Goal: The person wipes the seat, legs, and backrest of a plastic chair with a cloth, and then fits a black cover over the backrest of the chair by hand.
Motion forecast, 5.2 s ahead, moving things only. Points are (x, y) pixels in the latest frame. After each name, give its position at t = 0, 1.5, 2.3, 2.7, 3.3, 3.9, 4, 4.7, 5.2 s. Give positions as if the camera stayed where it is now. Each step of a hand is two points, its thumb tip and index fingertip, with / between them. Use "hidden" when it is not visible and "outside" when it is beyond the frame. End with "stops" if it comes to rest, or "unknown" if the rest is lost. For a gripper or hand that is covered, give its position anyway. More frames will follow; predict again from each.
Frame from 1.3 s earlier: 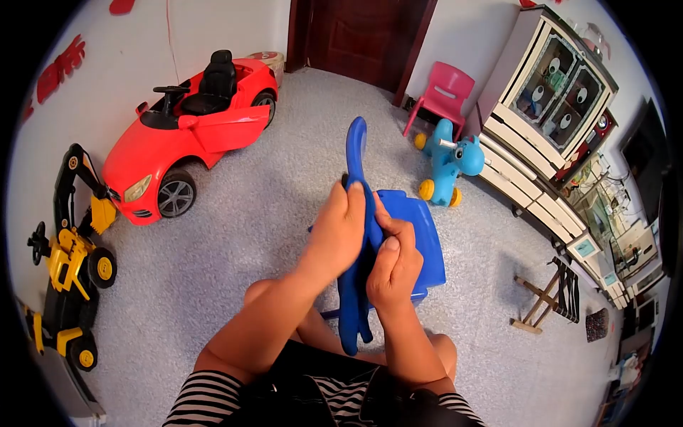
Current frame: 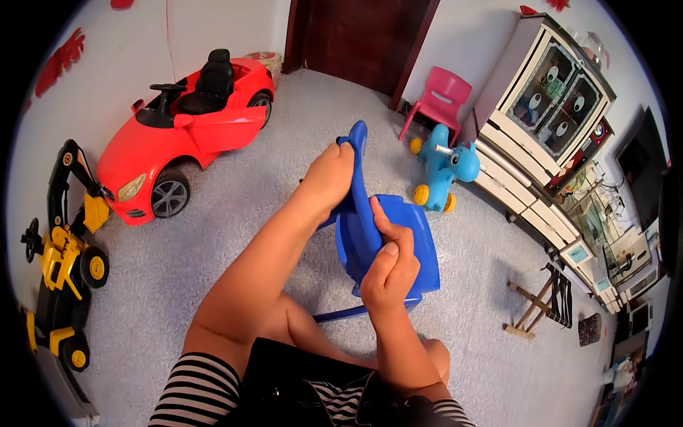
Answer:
dark blue cloth: (341, 203) (338, 246) (348, 317) (349, 245) (344, 246) (338, 166) (338, 172) (356, 269) (327, 202)
left hand: (348, 146)/(355, 163) (349, 144)/(354, 161) (371, 222)/(370, 216) (354, 161)/(353, 182) (354, 163)/(361, 181) (361, 124)/(366, 141) (354, 123)/(363, 140) (362, 196)/(361, 209) (351, 125)/(360, 147)

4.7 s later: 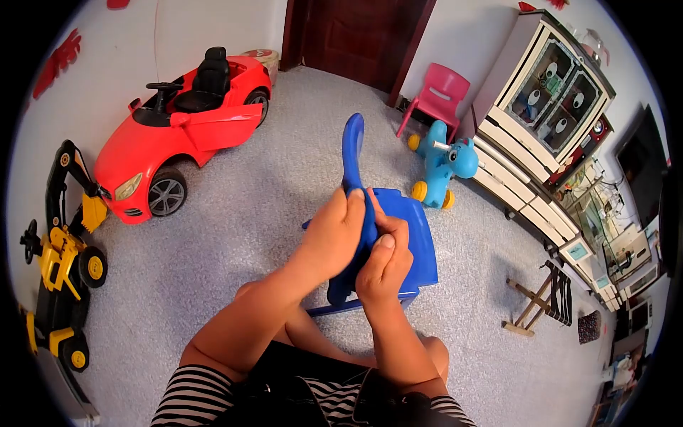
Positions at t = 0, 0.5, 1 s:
dark blue cloth: (351, 267) (322, 199) (341, 308)
left hand: (356, 192)/(356, 206) (346, 121)/(355, 143) (359, 218)/(357, 215)

